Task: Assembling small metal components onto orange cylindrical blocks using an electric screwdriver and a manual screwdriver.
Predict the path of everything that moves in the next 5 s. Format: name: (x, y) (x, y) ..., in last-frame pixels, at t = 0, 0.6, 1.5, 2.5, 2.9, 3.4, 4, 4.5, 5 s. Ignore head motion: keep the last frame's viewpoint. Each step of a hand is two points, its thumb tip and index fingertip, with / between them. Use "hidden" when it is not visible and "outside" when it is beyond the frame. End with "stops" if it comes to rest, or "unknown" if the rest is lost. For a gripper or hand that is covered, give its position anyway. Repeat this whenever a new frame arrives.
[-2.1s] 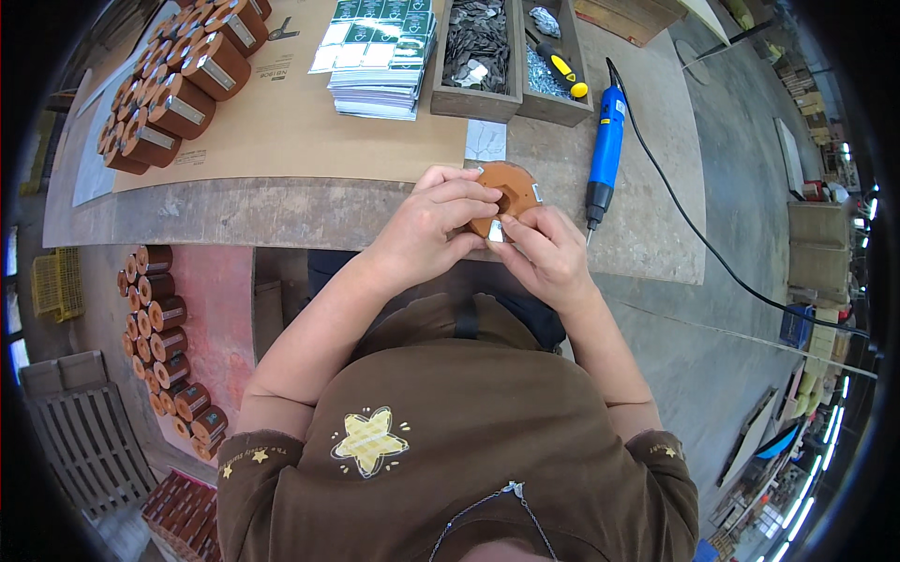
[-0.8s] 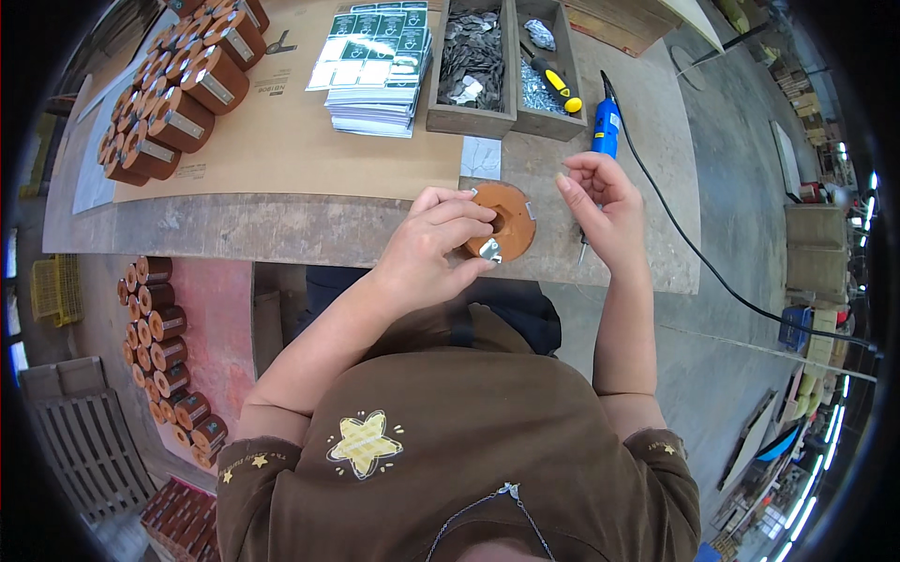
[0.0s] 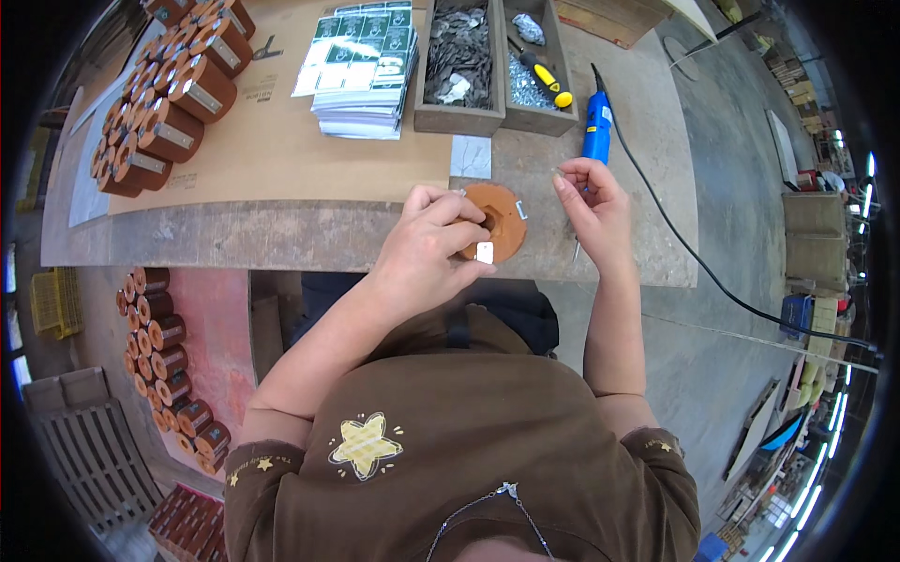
black and yellow manual screwdriver: (543, 74) (543, 74) (542, 75) (687, 211) (622, 262) (601, 302) (568, 293) (609, 268) (642, 270)
small silver metal plate: (484, 251) (482, 255) (478, 254) (502, 251) stops
right hand: (558, 181)/(564, 171) (546, 194)/(551, 184) (561, 105)/(581, 96) (778, 168)/(760, 149) (651, 208)/(679, 195) (610, 292)/(635, 252) (567, 260)/(627, 225) (622, 257)/(637, 203) (629, 248)/(640, 193)

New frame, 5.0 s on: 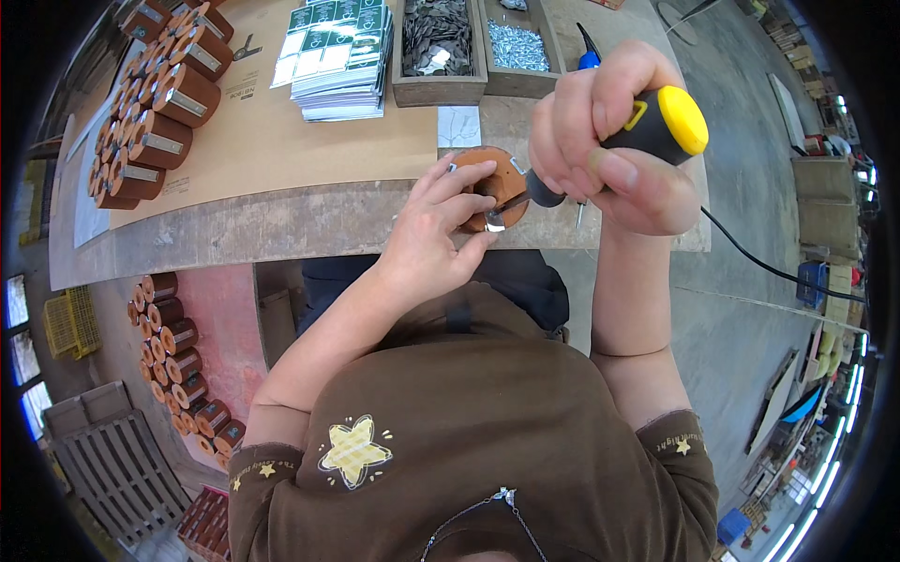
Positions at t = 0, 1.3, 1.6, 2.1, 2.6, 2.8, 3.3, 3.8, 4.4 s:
orange cylindrical block: (488, 188) (487, 190) (487, 197) (495, 195) (502, 191) (508, 183) (501, 186) (482, 198) (489, 195)
black and yellow manual screwdriver: (593, 157) (651, 118) outside outside outside outside outside outside outside
blue electric screwdriver: (589, 63) (589, 63) (589, 63) (589, 63) (589, 63) (589, 63) (589, 63) (589, 63) (590, 125)
left hand: (487, 238)/(485, 209) (494, 230)/(491, 206) (496, 238)/(492, 208) (501, 235)/(502, 205) (504, 232)/(501, 204) (504, 234)/(507, 203) (495, 228)/(501, 204) (486, 233)/(483, 206) (496, 241)/(486, 209)
right hand: (618, 187)/(624, 122) (687, 93)/(691, 74) outside outside outside outside outside (573, 98)/(573, 89) (571, 120)/(607, 97)

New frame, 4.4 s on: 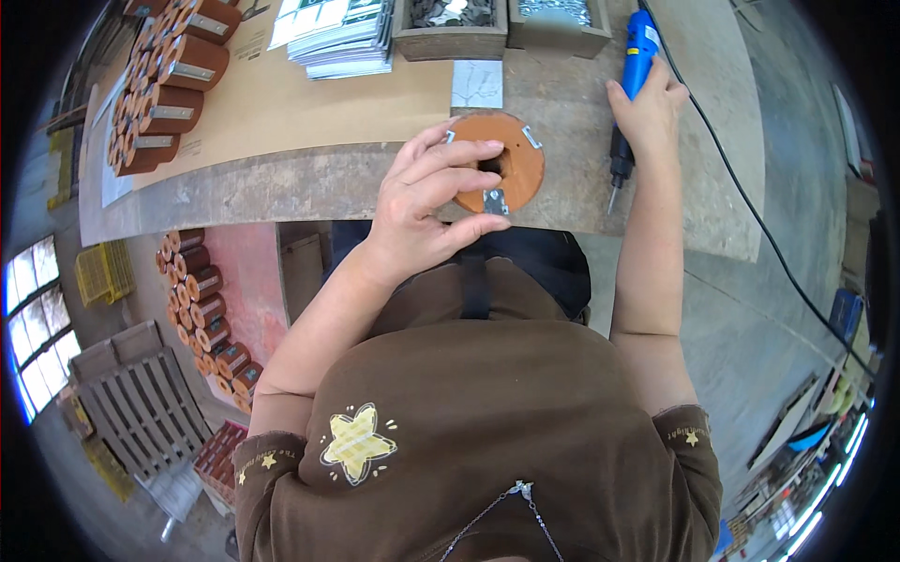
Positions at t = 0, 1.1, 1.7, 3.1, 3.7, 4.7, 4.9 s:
blue electric screwdriver: (633, 91) (779, 271) (815, 358) hidden hidden (819, 313) (821, 316)
left hand: (499, 219)/(489, 182) (555, 301)/(553, 258) (565, 3)/outside outside (474, 110)/(486, 85) (463, 98)/(489, 118) (461, 98)/(486, 116)

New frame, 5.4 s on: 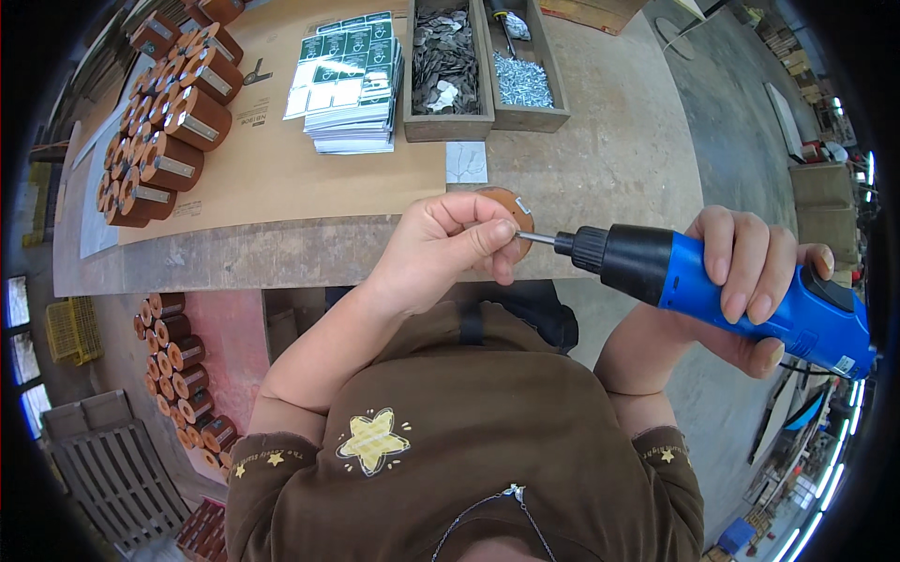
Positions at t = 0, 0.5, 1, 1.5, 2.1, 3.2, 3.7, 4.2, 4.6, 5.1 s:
orange cylindrical block: (503, 223) (503, 223) (495, 232) (485, 244) (480, 226) stops
blue electric screwdriver: (731, 288) (702, 277) (754, 298) (759, 298) (750, 287) (764, 312) (760, 311) (753, 334) (711, 293) (690, 268)
small silver metal plate: (499, 260) (499, 260) (500, 257) (519, 243) (495, 201) stops
small silver metal plate: hidden hidden hidden hidden hidden hidden hidden (445, 133) (461, 227) (455, 227)
small silver screw: (517, 233) (503, 199) (566, 213) (587, 214) (567, 218) (585, 231) (582, 231) (577, 248) (505, 254) (483, 240)
left hand: (503, 218)/(511, 234) (496, 185)/(503, 200) (495, 221)/(526, 200) (476, 223)/(501, 197) (465, 218)/(444, 197) (447, 85)/(447, 79) (441, 86)/(438, 84) (437, 130)/(443, 119) (456, 223)/(453, 220) (451, 238)/(455, 211)
right hand: (763, 368)/(828, 269) (727, 358)/(804, 274) (796, 354)/(836, 286) (796, 348)/(831, 286) (785, 329)/(817, 258) (784, 349)/(823, 282) (785, 349)/(821, 283) (778, 371)/(819, 302) (752, 330)/(789, 235) (732, 305)/(769, 201)

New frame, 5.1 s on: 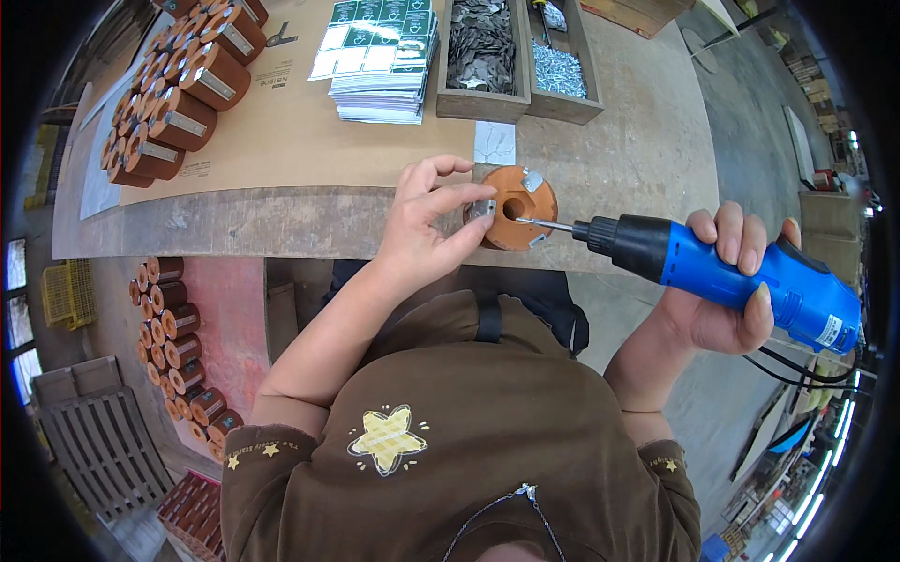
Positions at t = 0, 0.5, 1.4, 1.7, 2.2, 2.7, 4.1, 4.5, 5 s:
blue electric screwdriver: (724, 271) (710, 253) (695, 238) (695, 239) (697, 210) (688, 195) (666, 179) (671, 177) (657, 170)
small silver screw: (520, 221) (486, 204) (465, 199) (462, 201) (455, 205) (450, 206) stops
left hand: (478, 217)/(485, 190) (481, 217)/(486, 194) (485, 218)/(488, 195) (485, 216)/(488, 194) (489, 220)/(491, 192) (499, 216)/(500, 197) stops
right hand: (762, 311)/(801, 216) (707, 275)/(773, 152) (636, 252)/(719, 114) (622, 248)/(704, 106) (576, 213)/(640, 52) (577, 203)/(622, 54) (582, 194)/(616, 59) (593, 195)/(620, 59) (585, 190)/(618, 63)

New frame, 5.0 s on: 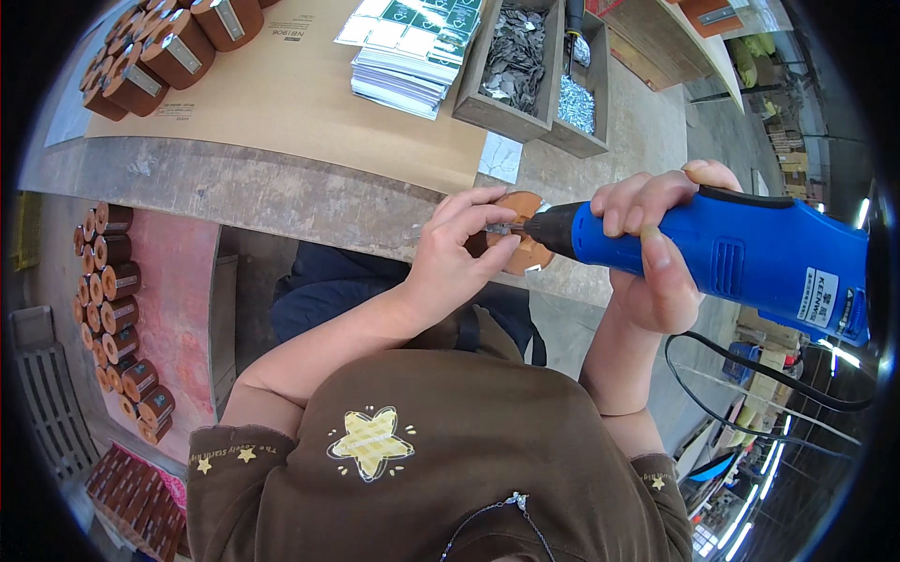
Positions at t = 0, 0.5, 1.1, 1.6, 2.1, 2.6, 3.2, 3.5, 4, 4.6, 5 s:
blue electric screwdriver: (710, 250) (705, 251) (728, 303) (729, 327) (725, 336) (727, 329) (716, 318) (711, 302) (713, 297) (719, 274) (722, 257)
left hand: (506, 239)/(508, 215) (504, 240)/(507, 216) (484, 214)/(467, 214) (492, 216)/(473, 220) (488, 205)/(474, 217) (498, 217)/(476, 219) (493, 203)/(477, 220) (490, 207)/(478, 219) (489, 197)/(478, 206) (492, 207)/(478, 216) (492, 206)/(480, 218)
right hand: (653, 249)/(701, 155) (640, 250)/(689, 149) (734, 309)/(765, 247) (726, 331)/(761, 273) (720, 341)/(759, 278) (724, 334)/(764, 267) (701, 310)/(745, 248) (681, 287)/(727, 223) (671, 276)/(724, 209) (659, 261)/(709, 169) (643, 244)/(692, 150)

